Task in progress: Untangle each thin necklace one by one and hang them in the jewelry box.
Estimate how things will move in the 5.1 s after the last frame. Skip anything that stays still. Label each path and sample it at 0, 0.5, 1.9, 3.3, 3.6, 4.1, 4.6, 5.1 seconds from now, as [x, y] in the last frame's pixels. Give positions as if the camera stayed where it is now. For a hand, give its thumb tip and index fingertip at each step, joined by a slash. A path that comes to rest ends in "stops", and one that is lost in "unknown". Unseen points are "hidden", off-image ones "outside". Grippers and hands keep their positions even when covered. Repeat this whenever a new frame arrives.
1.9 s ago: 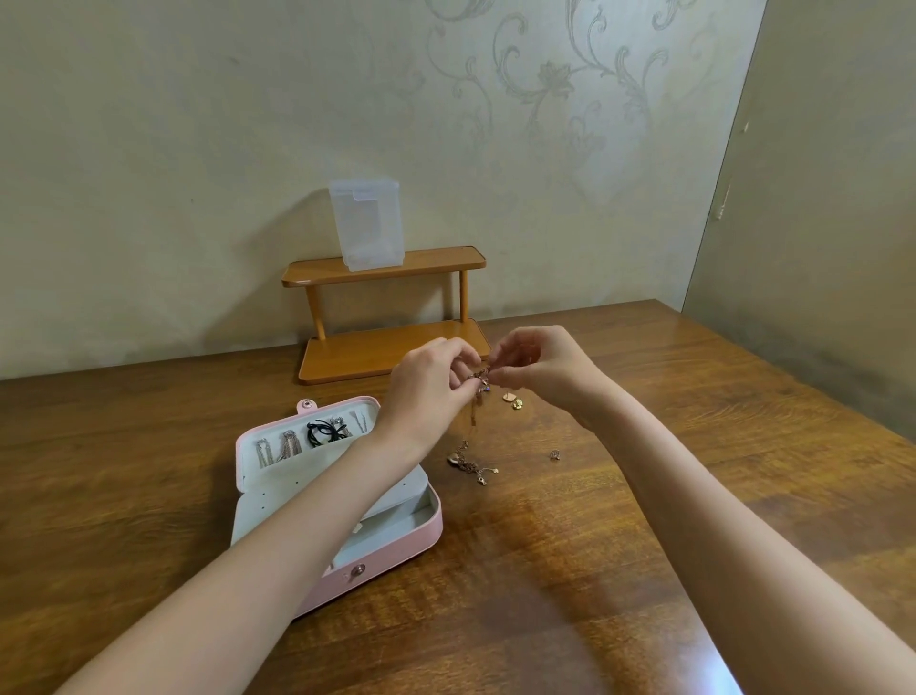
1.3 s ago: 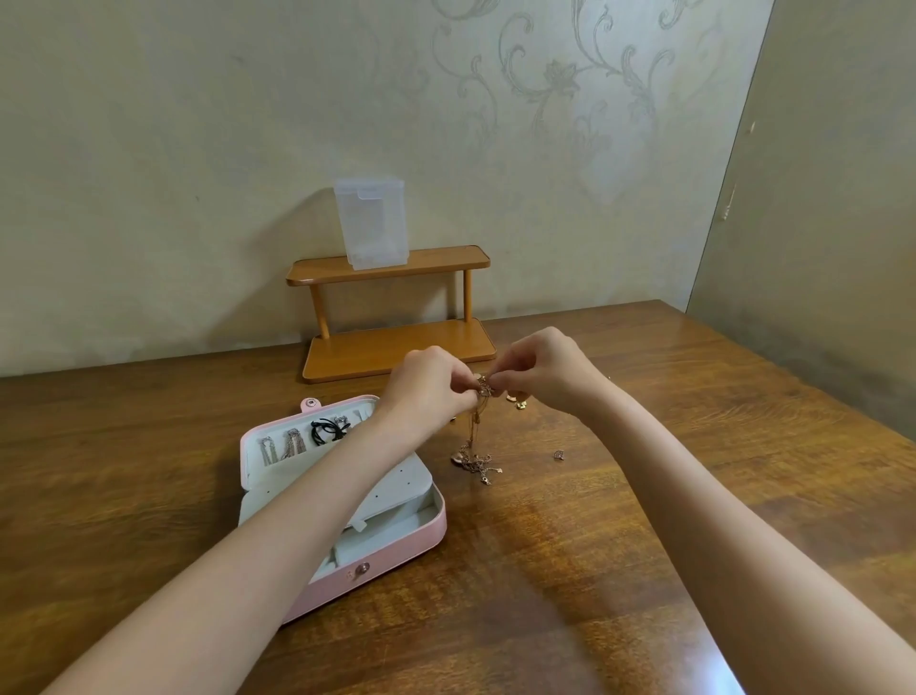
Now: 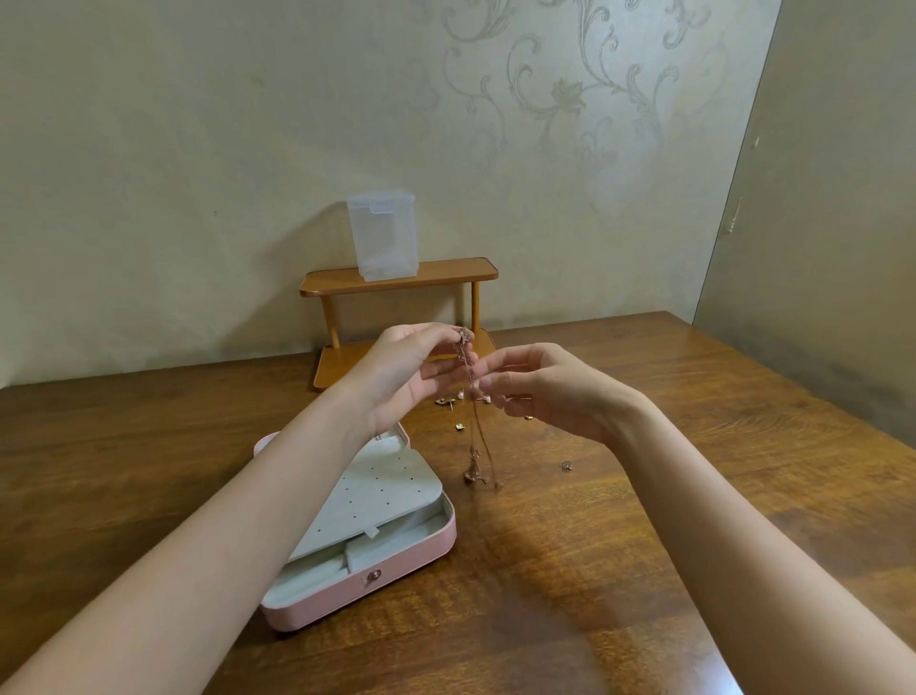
tangled thin gold necklaces: [474, 416] [477, 422] [428, 446] [463, 445] [465, 445] [476, 450] [491, 420] [539, 396]
left hand: [460, 336]/[475, 338] [439, 329]/[451, 326] [420, 358]/[428, 357] [451, 383]/[446, 369] [454, 392]/[451, 373] [458, 404]/[460, 391] [408, 299]/[412, 298] [403, 301]/[410, 296]
right hand: [480, 389]/[469, 383] [460, 396]/[455, 397] [425, 413]/[424, 415] [455, 388]/[452, 400] [460, 389]/[459, 400] [463, 412]/[461, 416] [483, 416]/[483, 423] [521, 338]/[512, 349]

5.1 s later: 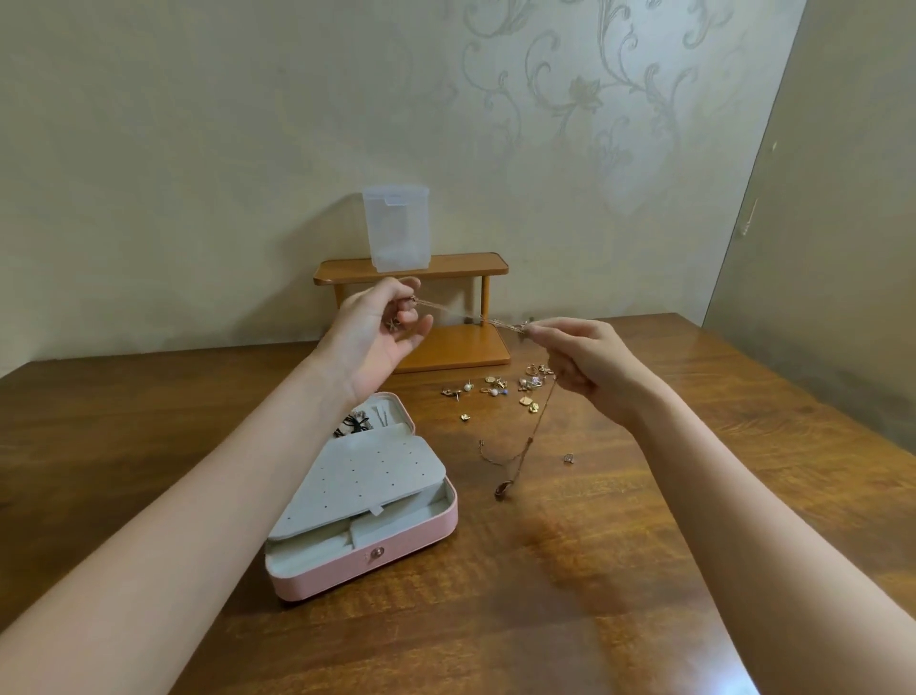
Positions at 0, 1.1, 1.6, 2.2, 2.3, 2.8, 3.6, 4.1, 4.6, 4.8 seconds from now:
tangled thin gold necklaces: [544, 387] [474, 392] [454, 393] [466, 408] [471, 409] [485, 409] [501, 410] [503, 406] stops
left hand: [414, 289]/[421, 284] [429, 273]/[435, 262] [438, 315]/[451, 313] [452, 343]/[460, 338] [466, 335]/[474, 330] [474, 341]/[476, 364] [455, 317]/[460, 329] [446, 293]/[458, 313] [488, 328]/[491, 327] [485, 329]/[491, 332]
right hand: [529, 330]/[519, 340] [478, 370]/[479, 378] [439, 327]/[432, 332] [467, 367]/[457, 365] [457, 358]/[450, 367] [486, 331]/[479, 345] [493, 344]/[478, 355] [498, 345]/[500, 348] [494, 323]/[492, 329] [497, 331]/[493, 334]

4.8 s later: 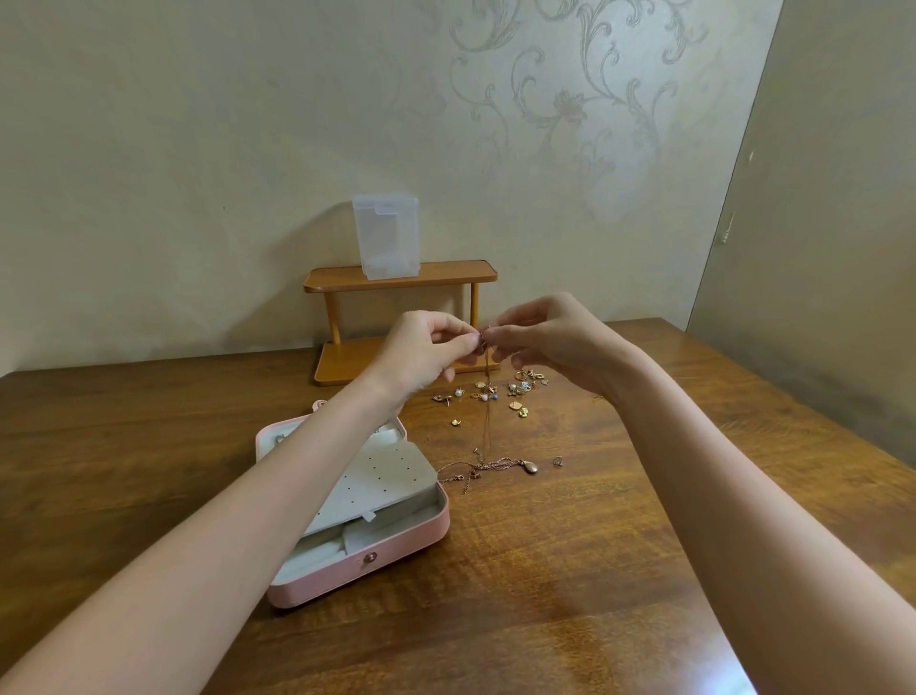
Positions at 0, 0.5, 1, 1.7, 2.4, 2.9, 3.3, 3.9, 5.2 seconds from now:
left hand: [474, 337]/[481, 340] [476, 347]/[482, 351] [480, 354]/[484, 358] [481, 357]/[487, 364] [476, 343]/[474, 337] [474, 338]/[473, 335] [474, 339]/[473, 335] [482, 352]/[483, 346] [483, 359]/[482, 353]
right hand: [487, 338]/[482, 342] [481, 362]/[481, 365] [489, 361]/[484, 367] [494, 358]/[488, 363] [490, 370]/[481, 369] [493, 366]/[484, 362] [491, 364]/[491, 353] [490, 355]/[488, 352] [496, 352]/[493, 345]

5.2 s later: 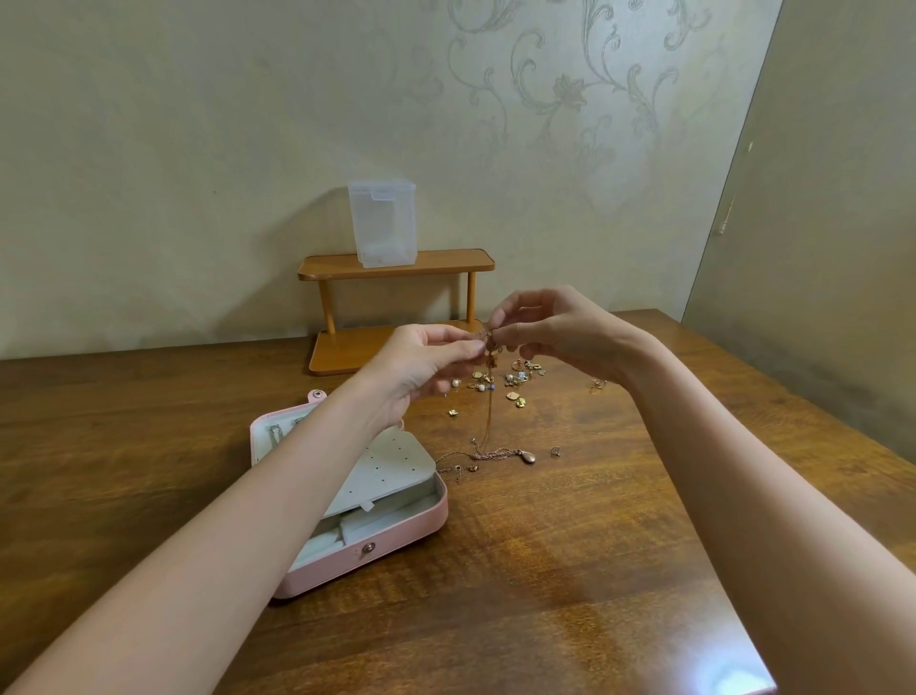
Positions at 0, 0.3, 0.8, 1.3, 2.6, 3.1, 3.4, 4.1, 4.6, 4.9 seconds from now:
tangled thin gold necklaces: [490, 401] [480, 400] [485, 400] [476, 402] [482, 412] [467, 412] [482, 397] [450, 370] [440, 367] [446, 377]
left hand: [482, 349]/[481, 342] [466, 324]/[465, 325] [467, 333]/[471, 336] [483, 331]/[486, 333] [481, 362]/[481, 358] [470, 389]/[470, 393] [464, 375]/[471, 382] [437, 373]/[432, 365] [418, 360]/[420, 355] [428, 356]/[434, 369]
right hand: [496, 341]/[493, 334] [493, 346]/[485, 344] [501, 328]/[490, 327] [482, 333]/[477, 329] [480, 357]/[474, 358] [505, 317]/[497, 319] [530, 258]/[525, 256] [567, 294]/[565, 268] [545, 332]/[533, 297] [547, 341]/[535, 302]

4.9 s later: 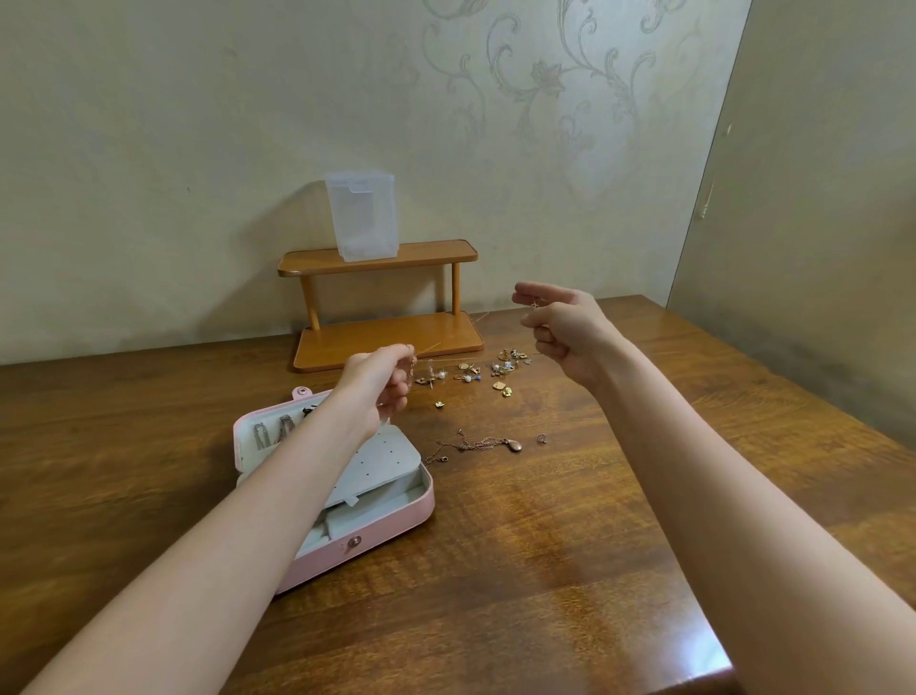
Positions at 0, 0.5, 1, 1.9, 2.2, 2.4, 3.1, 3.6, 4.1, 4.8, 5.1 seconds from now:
tangled thin gold necklaces: [429, 368] [436, 380] [447, 383] [447, 402] [439, 415] [440, 413] [445, 406] [448, 403] [442, 398] [444, 391] [445, 390]
left hand: [410, 349]/[417, 361] [413, 351]/[422, 355] [428, 324]/[447, 370] [424, 340]/[447, 380] [433, 337]/[447, 390] [437, 336]/[447, 390] [428, 350]/[435, 369] [449, 345]/[449, 370] [445, 380]/[449, 378] [434, 345]/[438, 340] [427, 354]/[440, 346]
right hand: [530, 330]/[517, 290] [544, 330]/[526, 293] [486, 397]/[514, 347] [478, 413]/[504, 390] [469, 424]/[499, 395] [462, 383]/[471, 361] [457, 380]/[457, 387] [448, 360]/[447, 366] [470, 342]/[466, 344] [459, 350]/[462, 353] [471, 338]/[470, 340]

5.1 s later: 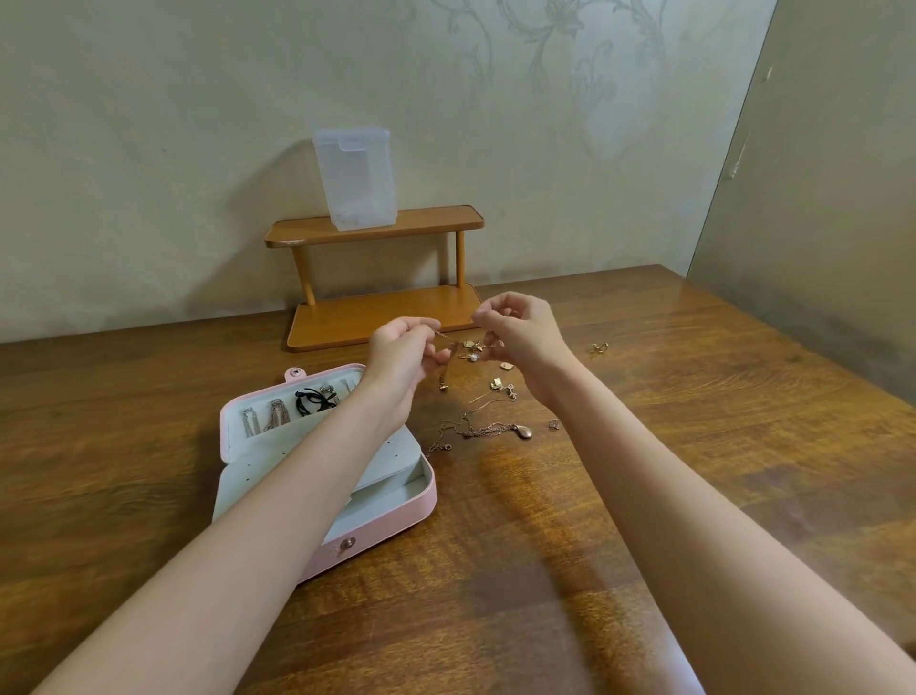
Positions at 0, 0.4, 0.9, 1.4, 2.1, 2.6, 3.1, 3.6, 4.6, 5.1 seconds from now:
tangled thin gold necklaces: [448, 373] [459, 373] [456, 372] [471, 373] [461, 378] stops
left hand: [428, 334]/[442, 324] [467, 341]/[469, 340] [455, 330]/[457, 331] [461, 324]/[461, 325] [464, 360]/[465, 357] [466, 359]/[465, 354] [466, 356]/[468, 354] [465, 359]/[464, 356] [462, 334]/[467, 366] [468, 354]/[464, 372]
right hand: [477, 315]/[475, 318] [476, 308]/[477, 310] [465, 341]/[468, 337] [462, 352]/[470, 360] [468, 347]/[466, 345] [463, 353]/[462, 353] [458, 343]/[462, 343] [468, 343]/[468, 343] [459, 343]/[467, 358] [469, 328]/[475, 346]

